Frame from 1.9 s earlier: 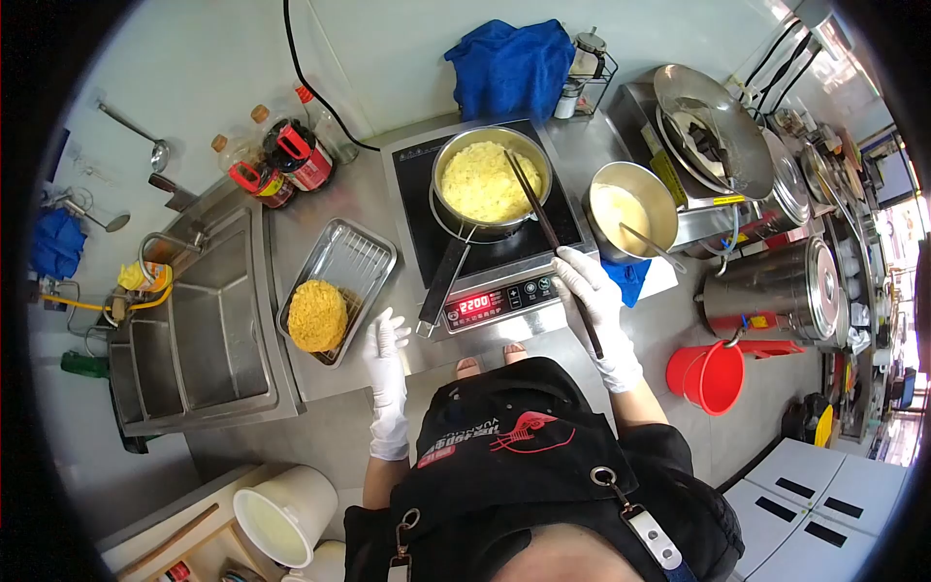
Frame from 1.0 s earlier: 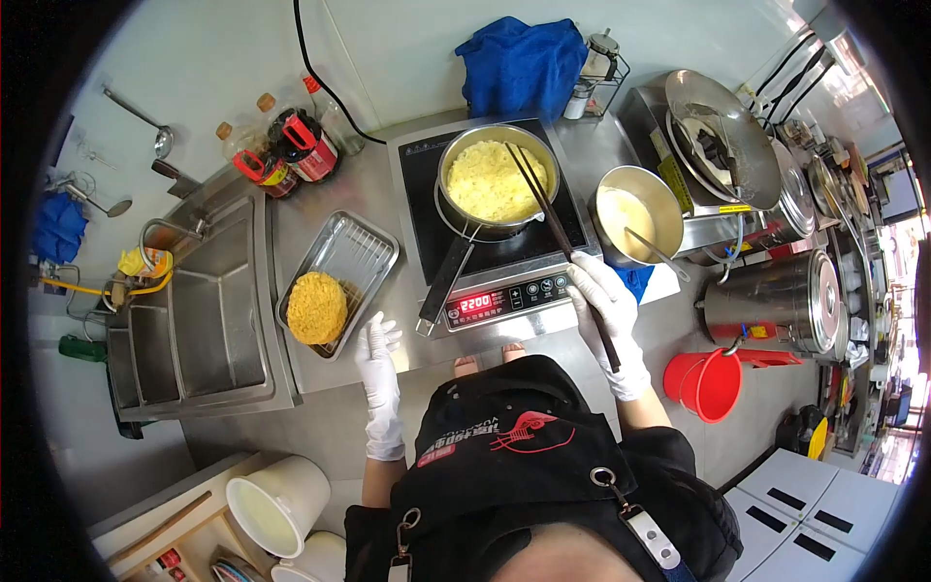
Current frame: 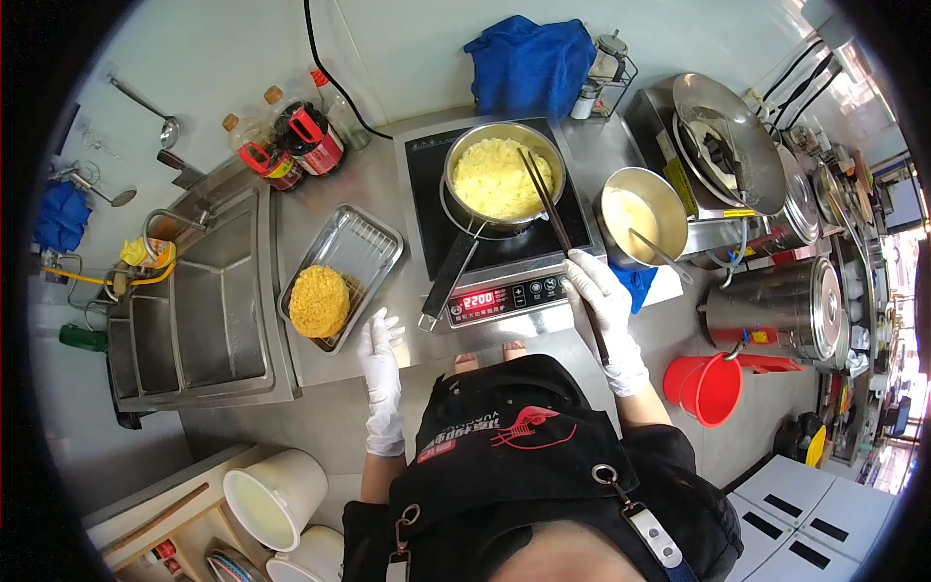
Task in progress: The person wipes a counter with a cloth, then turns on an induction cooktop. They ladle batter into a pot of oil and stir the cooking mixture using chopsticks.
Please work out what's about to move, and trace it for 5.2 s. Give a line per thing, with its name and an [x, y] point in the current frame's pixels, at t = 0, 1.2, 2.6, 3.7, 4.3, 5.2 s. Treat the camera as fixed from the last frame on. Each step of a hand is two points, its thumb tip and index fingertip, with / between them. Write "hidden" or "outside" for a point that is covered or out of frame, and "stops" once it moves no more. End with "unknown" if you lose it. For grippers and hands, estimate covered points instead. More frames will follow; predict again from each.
long dark chopsticks: [566, 250] [565, 240] [563, 233] [610, 228] [609, 229] [582, 210]
left hand: [376, 321]/[385, 311] [370, 324]/[379, 314] [372, 323]/[381, 314] [402, 301]/[405, 290] [424, 291]/[426, 279] [390, 307]/[398, 299]
right hand: [571, 282]/[568, 266] [574, 278]/[573, 259] [571, 266]/[570, 247] [668, 264]/[657, 253] [668, 261]/[660, 251] [634, 220]/[625, 210]

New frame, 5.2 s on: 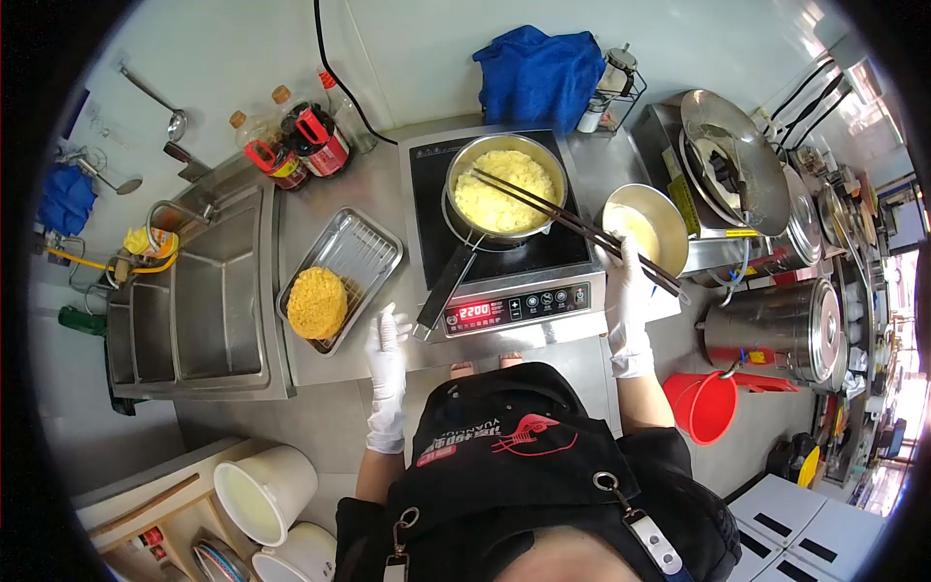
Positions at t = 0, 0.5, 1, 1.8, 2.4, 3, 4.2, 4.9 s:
long dark chopsticks: [582, 227] [582, 227] [576, 231] [592, 251] [563, 257] [574, 249] [556, 247] [577, 260]
right hand: [633, 240]/[625, 229] [641, 241]/[628, 232] [633, 242]/[623, 232] [606, 286]/[610, 269] [569, 291]/[571, 275] [575, 299]/[580, 276] [562, 283]/[565, 263] [581, 296]/[585, 277]

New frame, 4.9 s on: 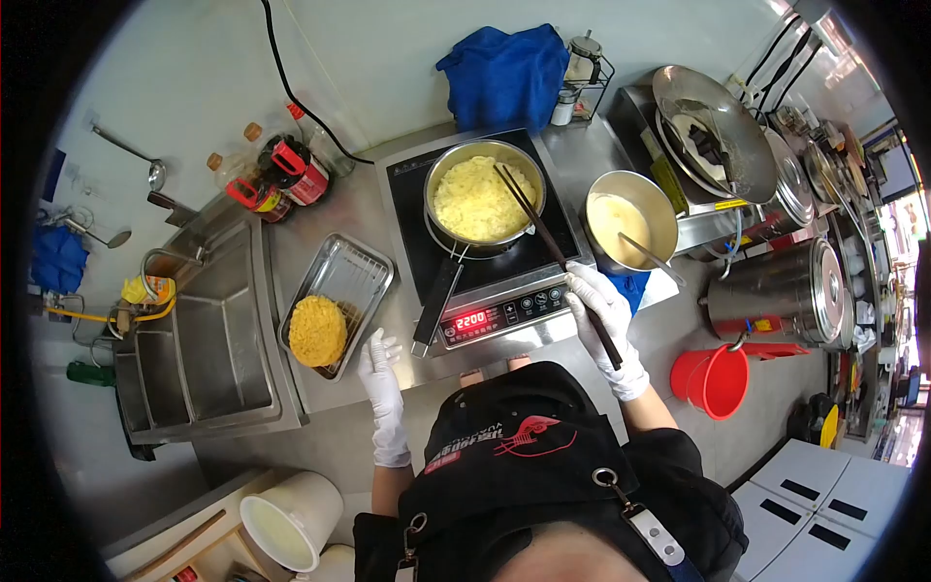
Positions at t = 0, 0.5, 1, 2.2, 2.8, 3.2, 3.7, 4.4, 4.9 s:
long dark chopsticks: [560, 260] [560, 261] [544, 254] [585, 247] [608, 239] [601, 250] [538, 257] [535, 258] [567, 255]
right hand: [570, 296]/[571, 277] [570, 294]/[572, 275] [555, 288]/[554, 270] [624, 283]/[620, 266] [672, 275]/[660, 261] [645, 289]/[641, 272] [552, 294]/[551, 276] [549, 296]/[547, 276] [599, 289]/[597, 274]

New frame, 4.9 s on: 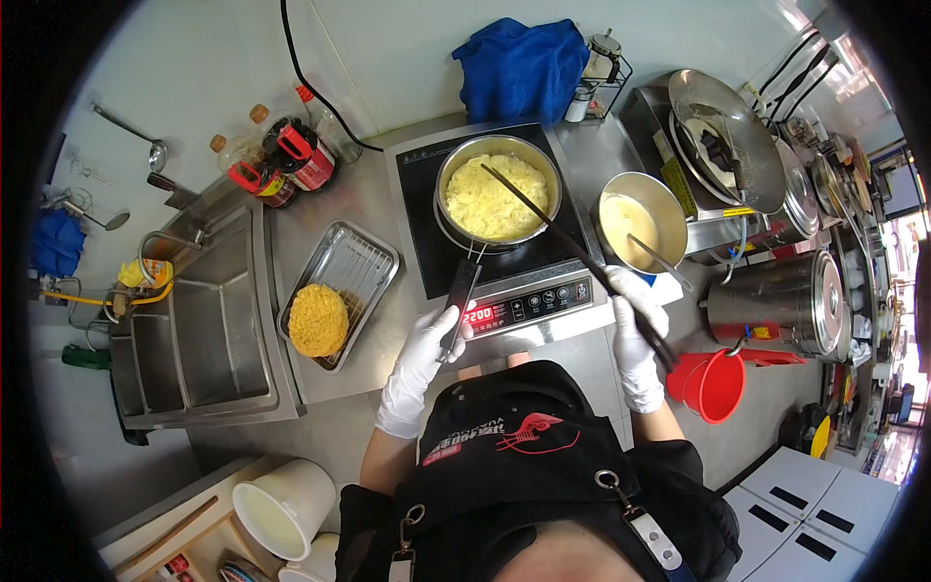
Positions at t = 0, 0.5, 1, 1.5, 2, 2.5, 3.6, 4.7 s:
long dark chopsticks: [585, 258] [586, 231] [603, 213] [602, 201] [618, 169] [649, 148] [603, 218] [654, 171]
right hand: [615, 294]/[614, 279] [660, 246]/[646, 238] [681, 209]/[670, 207] [663, 175]/[653, 175] [664, 126]/[651, 133] [724, 129]/[703, 130] [674, 211]/[661, 207] [729, 165]/[711, 161]

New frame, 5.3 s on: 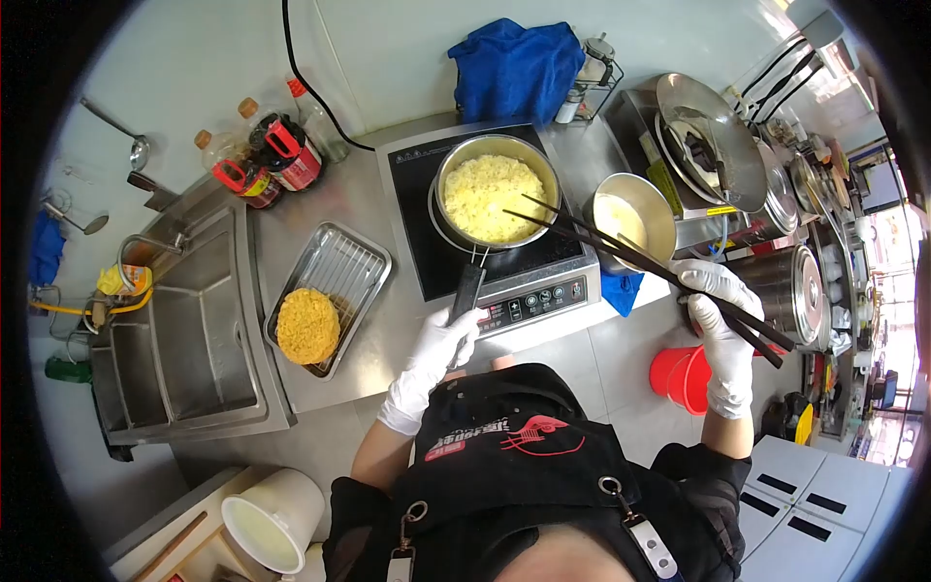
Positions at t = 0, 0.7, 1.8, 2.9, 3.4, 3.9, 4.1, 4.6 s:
long dark chopsticks: [650, 266] [622, 299] [608, 232] [659, 237] [655, 259] [658, 270] [654, 271] [651, 279]
left hand: [478, 314]/[485, 321] [478, 330]/[483, 330] [478, 324]/[485, 324] [431, 318]/[446, 316] [416, 343]/[428, 337] [427, 350]/[438, 344] [430, 353]/[442, 347] [432, 359]/[443, 354]
right hand: [685, 302]/[686, 278] [629, 344]/[637, 308] [650, 230]/[632, 224] [709, 258]/[703, 243] [689, 289]/[690, 268] [681, 299]/[684, 279] [679, 302]/[682, 282] [672, 308]/[674, 290]

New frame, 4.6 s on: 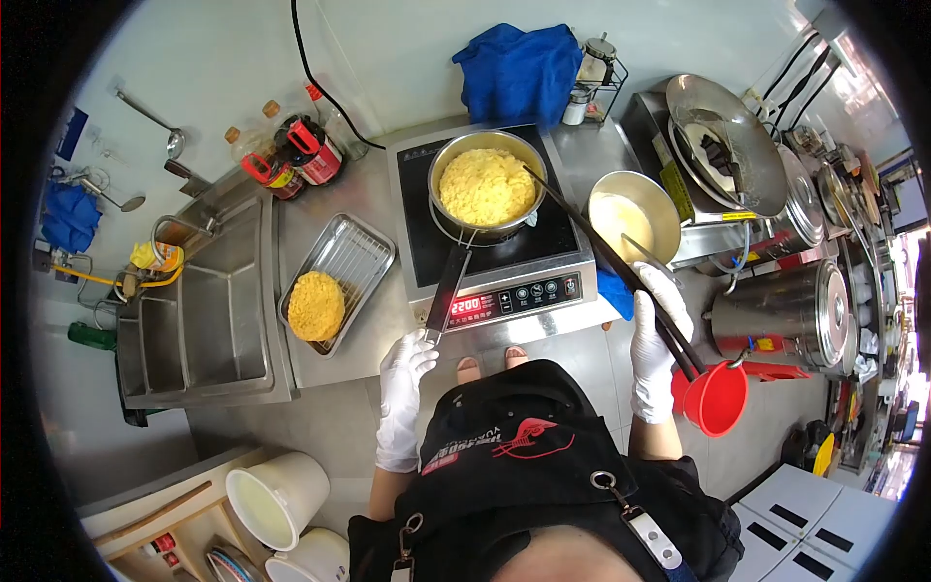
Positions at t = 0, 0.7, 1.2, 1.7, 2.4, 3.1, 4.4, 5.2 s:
long dark chopsticks: [617, 262] [598, 270] [586, 271] [581, 270] [582, 260] [552, 257] stops
right hand: [641, 294]/[643, 274] [612, 302]/[619, 286] [598, 298]/[602, 283] [589, 293]/[594, 277] [594, 289]/[599, 271] [554, 288]/[557, 269] stops

